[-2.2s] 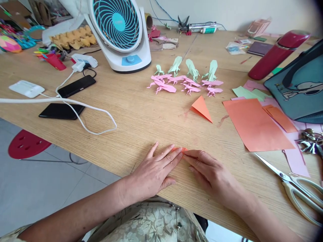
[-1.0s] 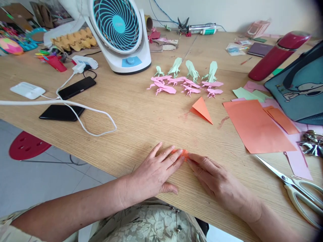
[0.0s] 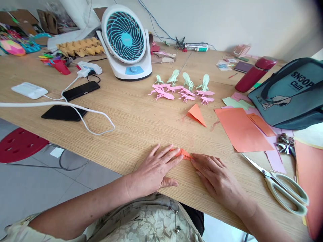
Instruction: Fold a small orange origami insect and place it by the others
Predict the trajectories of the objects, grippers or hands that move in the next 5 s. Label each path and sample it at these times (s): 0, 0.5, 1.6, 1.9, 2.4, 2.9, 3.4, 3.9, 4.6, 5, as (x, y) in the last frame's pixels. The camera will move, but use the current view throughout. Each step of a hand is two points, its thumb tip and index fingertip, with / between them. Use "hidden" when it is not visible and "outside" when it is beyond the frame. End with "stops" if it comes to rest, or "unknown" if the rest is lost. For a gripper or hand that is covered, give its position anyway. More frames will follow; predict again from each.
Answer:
narrow folded orange origami piece: (184, 154) (183, 157) (183, 159) (183, 157) (184, 143) (179, 146) (179, 146) (183, 146) (187, 160) (183, 159)
left hand: (179, 187)/(184, 159) (180, 186)/(182, 158) (180, 162)/(181, 160) (180, 160)/(183, 154) (191, 147)/(181, 145) (189, 144)/(181, 144) (186, 137)/(179, 141) (181, 134)/(179, 136) (182, 157)/(182, 163) (181, 159)/(178, 162)
right hand: (200, 174)/(189, 162) (197, 174)/(188, 162) (196, 164)/(191, 156) (196, 158)/(190, 154) (186, 151)/(184, 151) (181, 147)/(182, 151) (182, 145)/(185, 152) (185, 141)/(187, 150) (185, 153)/(190, 162) (187, 156)/(181, 157)

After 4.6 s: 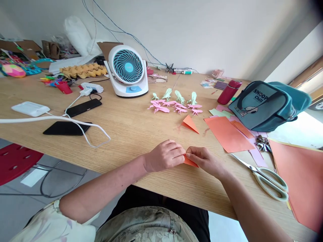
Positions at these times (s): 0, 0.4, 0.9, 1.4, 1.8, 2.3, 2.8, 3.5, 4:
narrow folded orange origami piece: (188, 160) (184, 161) (181, 161) (178, 158) stops
left hand: (183, 158)/(183, 163) (182, 161)/(179, 164) (178, 160)/(179, 162) (169, 160)/(175, 159) (169, 156)/(171, 159) (177, 155)/(175, 161) (174, 155)/(172, 159) stops
right hand: (185, 154)/(190, 163) (187, 158)/(182, 159) (183, 167)/(180, 164) (186, 166)/(179, 164) (187, 167)/(180, 165) (185, 162)/(180, 163) (184, 162)/(183, 165) (184, 162)/(182, 164) (184, 159)/(184, 164)

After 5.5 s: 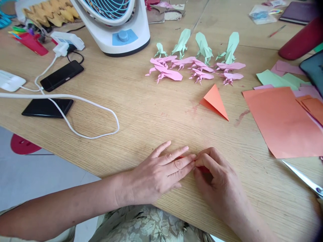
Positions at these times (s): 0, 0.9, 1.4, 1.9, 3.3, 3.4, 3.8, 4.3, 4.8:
left hand: (180, 179)/(195, 165) (186, 210)/(194, 163) (188, 205)/(192, 163) (189, 202)/(193, 163) (184, 200)/(195, 166) (184, 203)/(198, 171) (189, 207)/(197, 168) (192, 204)/(196, 166) (185, 190)/(194, 160)
right hand: (198, 166)/(196, 173) (203, 171)/(198, 174) (213, 184)/(200, 173) (222, 190)/(202, 171) (205, 177)/(192, 166) (205, 178)/(192, 167) (205, 177)/(193, 169) (204, 175)/(195, 162) (197, 165)/(194, 163)

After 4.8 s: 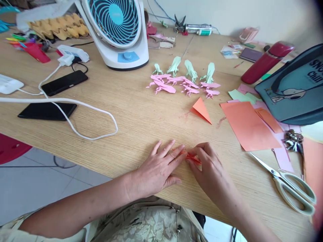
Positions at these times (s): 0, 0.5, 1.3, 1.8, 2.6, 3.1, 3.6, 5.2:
narrow folded orange origami piece: (191, 157) (181, 150) (196, 137) (196, 139) (193, 141) (194, 143) (191, 145) (203, 136)
left hand: (181, 180)/(187, 154) (184, 158)/(181, 142) (203, 140)/(194, 140) (204, 141)/(190, 141) (203, 142)/(187, 142) (204, 145)/(189, 144) (204, 140)/(193, 142) unknown
right hand: (190, 158)/(188, 157) (182, 155)/(188, 158) (197, 140)/(195, 148) (193, 143)/(194, 151) (189, 144)/(190, 148) (189, 146)/(192, 154) (187, 147)/(194, 155) (203, 136)/(201, 146)

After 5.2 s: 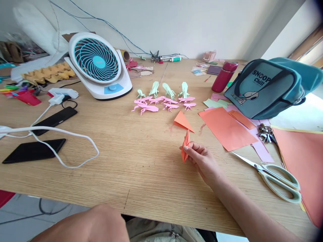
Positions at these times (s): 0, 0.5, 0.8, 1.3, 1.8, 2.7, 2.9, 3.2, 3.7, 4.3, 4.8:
narrow folded orange origami piece: (185, 146) (185, 147) (184, 148) (180, 153) (176, 152) (182, 148) (181, 148) (181, 148) (178, 147) stops
right hand: (184, 147)/(186, 155) (182, 148)/(186, 157) (182, 148)/(186, 157) (177, 157)/(182, 166) (175, 156)/(179, 160) (185, 147)/(185, 151) (184, 148)/(184, 151) (182, 148)/(183, 152) (178, 151)/(179, 155) (176, 154)/(184, 159) (176, 154)/(183, 159)

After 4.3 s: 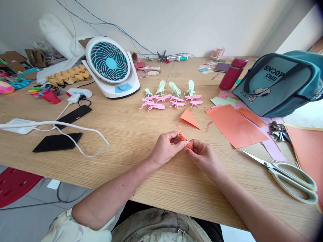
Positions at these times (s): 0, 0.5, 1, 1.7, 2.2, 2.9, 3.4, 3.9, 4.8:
narrow folded orange origami piece: (185, 141) (185, 140) (183, 142) (185, 147) (187, 153) (187, 171) stops
left hand: (189, 142)/(186, 144) (188, 138)/(183, 141) (186, 139)/(181, 142) (188, 144)/(184, 147) (181, 145)/(181, 143) (181, 169)/(183, 171) (181, 175)/(185, 174) (178, 179)/(187, 173) (178, 180)/(186, 174)
right hand: (182, 147)/(189, 153) (182, 148)/(189, 154) (189, 142)/(189, 151) (186, 146)/(189, 152) (184, 151)/(188, 157) (197, 169)/(193, 168) (200, 190)/(188, 180) (201, 187)/(188, 179) (204, 190)/(195, 177)

